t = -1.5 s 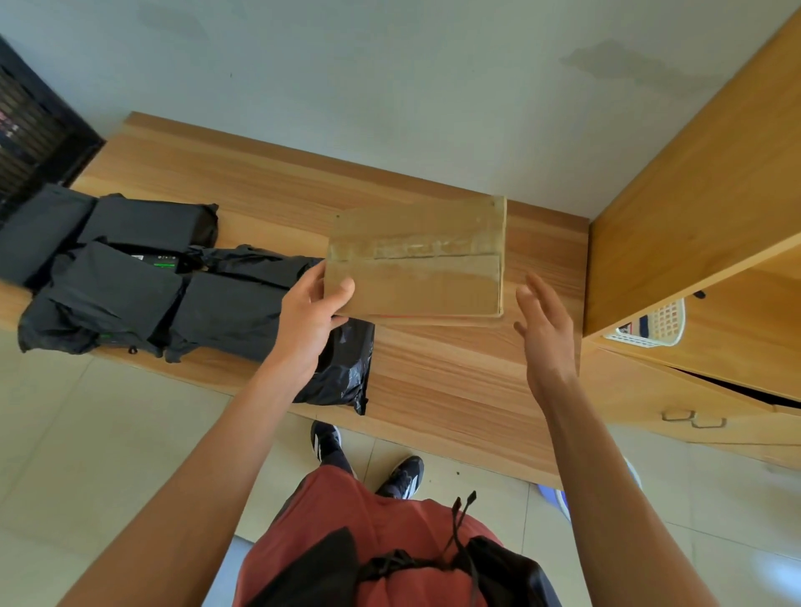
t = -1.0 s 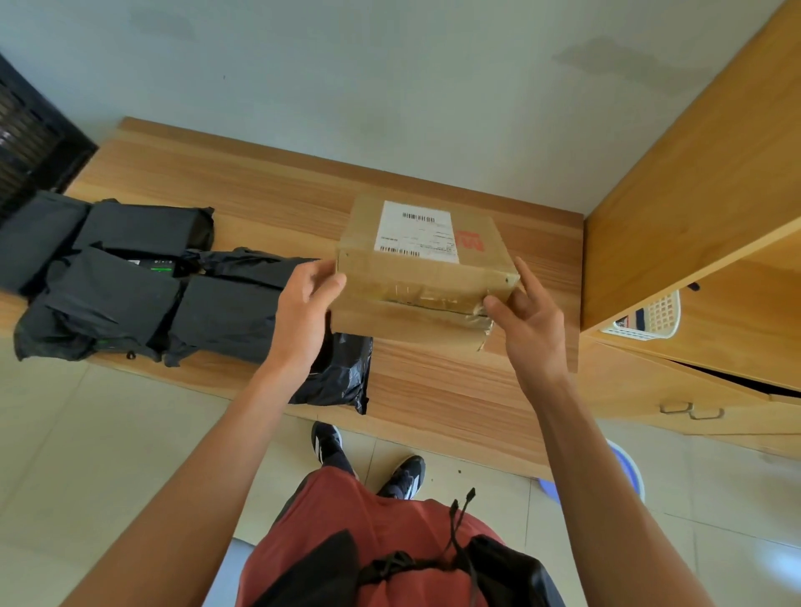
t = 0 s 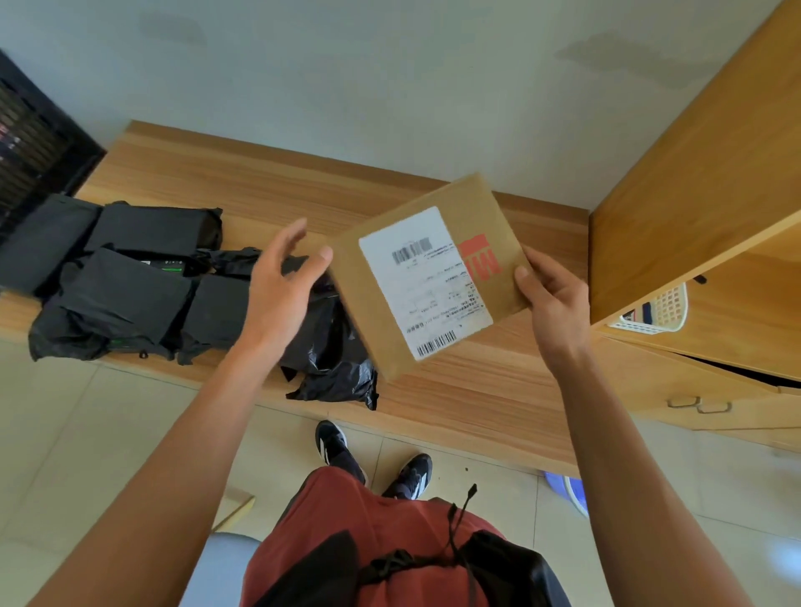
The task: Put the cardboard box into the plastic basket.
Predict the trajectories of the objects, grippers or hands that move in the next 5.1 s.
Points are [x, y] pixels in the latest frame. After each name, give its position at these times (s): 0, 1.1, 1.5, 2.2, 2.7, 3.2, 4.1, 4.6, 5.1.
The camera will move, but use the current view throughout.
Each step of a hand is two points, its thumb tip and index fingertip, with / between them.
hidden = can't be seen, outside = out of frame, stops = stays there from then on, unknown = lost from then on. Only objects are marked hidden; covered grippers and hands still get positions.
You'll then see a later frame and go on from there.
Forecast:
cardboard box with red logo: [428, 275] [374, 206] [420, 204] [381, 225] [229, 198] outside outside outside outside
left hand: [327, 248]/[309, 220] [330, 251]/[334, 246] [388, 270]/[367, 252] [306, 249]/[269, 210] [164, 241]/[146, 211] outside outside outside outside
right hand: [521, 272]/[515, 244] [439, 287]/[473, 262] [464, 271]/[469, 258] [454, 251]/[459, 227] [320, 227]/[325, 186] [46, 208]/[23, 157] outside outside outside

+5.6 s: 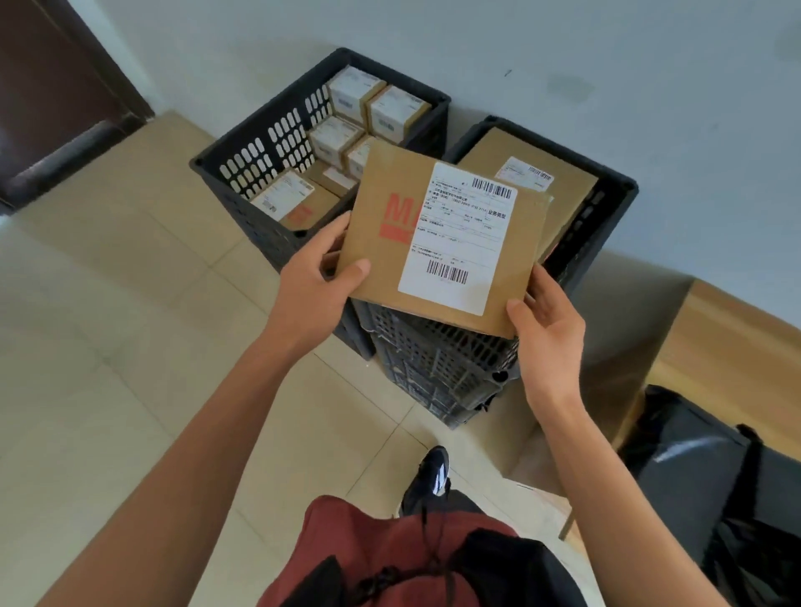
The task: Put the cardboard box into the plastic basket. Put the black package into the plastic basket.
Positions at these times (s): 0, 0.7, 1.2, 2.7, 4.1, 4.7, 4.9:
cardboard box with red logo: [444, 238] [446, 254] [447, 276] [433, 300] stops
left hand: [358, 262]/[351, 209] [386, 245]/[386, 207] [404, 287]/[428, 255] [397, 303]/[416, 296] [592, 341]/[591, 351] [764, 593]/[767, 592] [783, 591]/[787, 589]
right hand: [516, 305]/[531, 259] [475, 308]/[509, 283] [460, 317]/[489, 285] [462, 351]/[445, 318] [638, 449]/[653, 429] outside outside

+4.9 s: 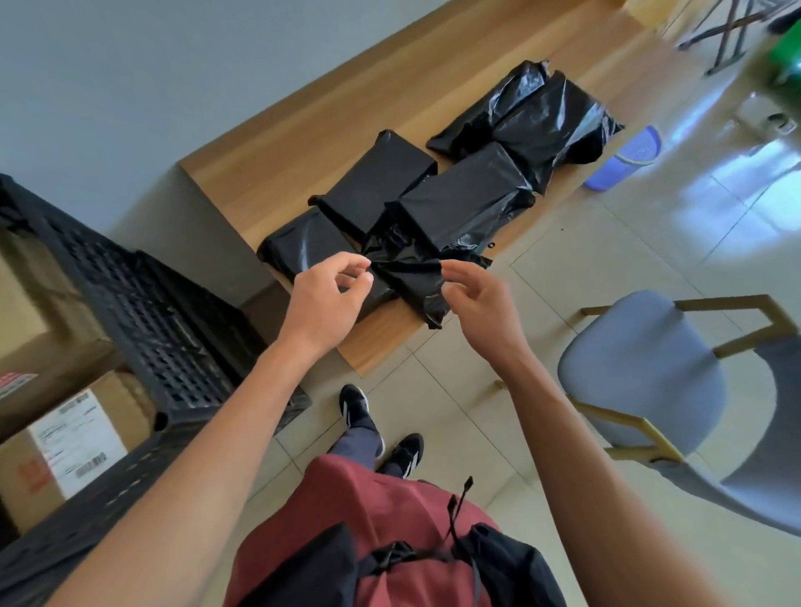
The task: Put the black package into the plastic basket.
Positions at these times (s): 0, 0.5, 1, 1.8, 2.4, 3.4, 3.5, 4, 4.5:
flat black package: [308, 247] [308, 247] [317, 264] [269, 186] [271, 158] [270, 143] [269, 144] [278, 138] [254, 168]
left hand: [364, 273]/[369, 265] [300, 261]/[281, 243] [311, 273]/[285, 272] [300, 189]/[231, 205] [302, 166]/[244, 171] [284, 200]/[243, 177] [283, 201]/[239, 176] [290, 196]/[241, 169] [274, 221]/[217, 209]
right hand: [451, 285]/[443, 260] [373, 261]/[372, 239] [357, 265]/[360, 243] [325, 193]/[303, 167] [314, 182]/[306, 205] [328, 167]/[312, 134] [325, 168]/[309, 135] [335, 165]/[319, 134] [314, 179]/[294, 148]

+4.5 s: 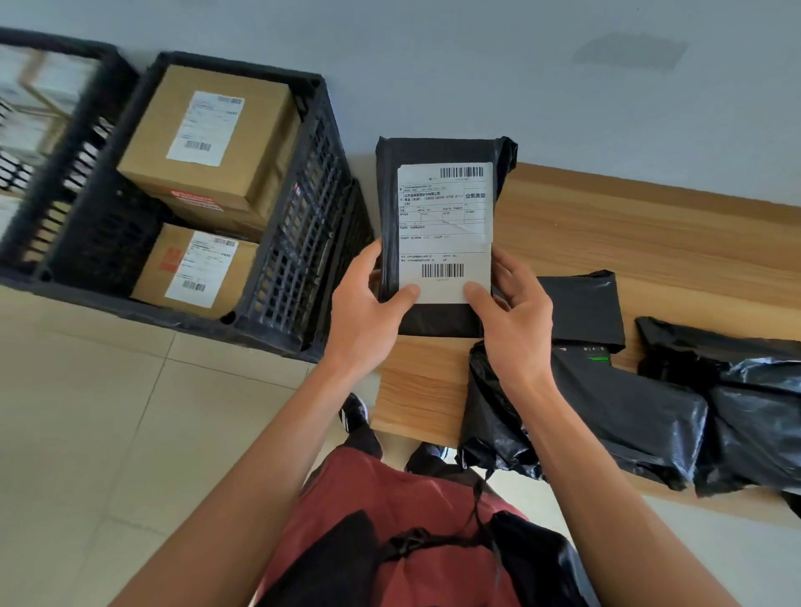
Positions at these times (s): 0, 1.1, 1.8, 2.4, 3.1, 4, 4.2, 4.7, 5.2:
flat black package: [442, 235] [157, 219] [175, 224] [200, 255] [211, 255] [233, 246] stops
left hand: [413, 285]/[388, 237] [78, 273]/[70, 240] [114, 240]/[122, 226] [131, 251]/[141, 253] [150, 243]/[154, 247] [147, 252]/[159, 228] [142, 255]/[161, 231] [152, 265]/[176, 239] [142, 234]/[159, 222]
right hand: [474, 287]/[488, 249] [159, 243]/[144, 206] [181, 214]/[159, 189] [195, 231]/[172, 214] [209, 235]/[199, 212] [224, 267]/[237, 226] [221, 263]/[216, 228] [229, 275]/[212, 250] [216, 259]/[216, 238]

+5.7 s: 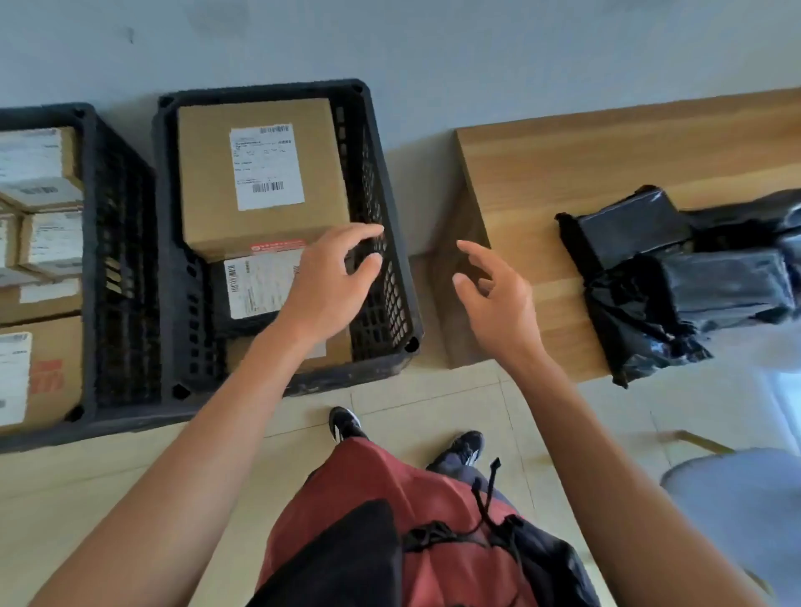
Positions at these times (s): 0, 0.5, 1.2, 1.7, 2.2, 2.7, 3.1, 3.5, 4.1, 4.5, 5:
crumpled black package: [636, 328] [636, 328] [636, 328] [636, 328] [638, 321] [632, 292] [650, 259] [640, 220] [708, 176] [708, 181] [732, 192]
left hand: [374, 253]/[382, 226] [659, 307]/[669, 278] [676, 340]/[676, 321] [638, 335]/[629, 313] [636, 334]/[626, 309] [608, 336]/[620, 287] [636, 282]/[638, 256] [636, 221]/[617, 212] [686, 223]/[662, 184] [682, 236]/[651, 185] [703, 247]/[693, 192]
right hand: [461, 274]/[461, 240] [712, 338]/[729, 303] [739, 382]/[752, 358] [686, 361]/[719, 353] [665, 342]/[673, 345] [663, 309]/[661, 316] [718, 251]/[671, 281] [696, 259]/[688, 244] [719, 238]/[712, 228] [757, 219]/[773, 189] [760, 235]/[776, 200]

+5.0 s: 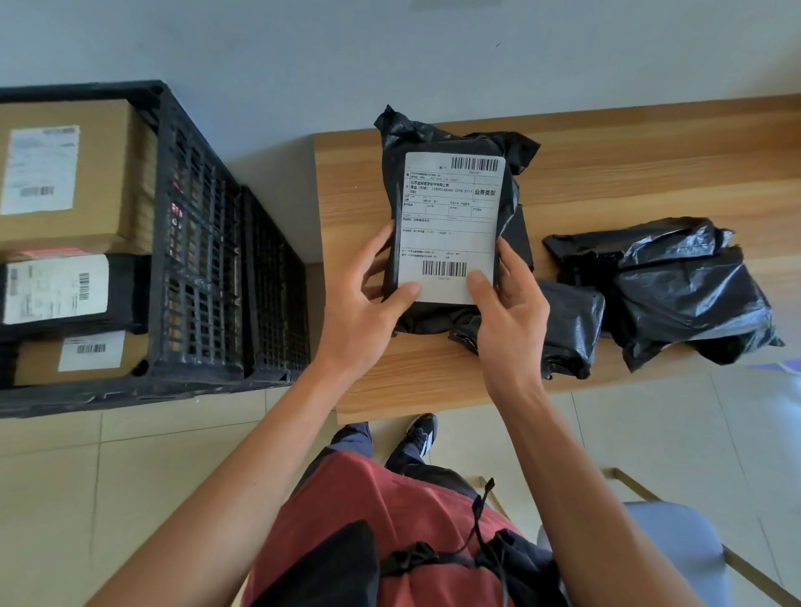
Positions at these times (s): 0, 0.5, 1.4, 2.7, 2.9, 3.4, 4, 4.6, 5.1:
crumpled black package: [453, 223] [298, 243] outside [55, 350] [55, 352] [61, 354] [58, 358] [57, 354] [53, 352]
left hand: [412, 285]/[391, 222] [276, 302]/[242, 256] outside [11, 358]/[0, 303] [18, 369]/[6, 307] [18, 369]/[13, 317] outside [27, 365]/[38, 343] [21, 378]/[41, 376]
right hand: [477, 276]/[495, 235] [349, 280]/[348, 236] [59, 289]/[43, 265] [83, 319]/[66, 317] [76, 338]/[60, 323] [79, 342]/[71, 316] [93, 350]/[75, 319] [122, 349]/[85, 350] [144, 353]/[106, 359]

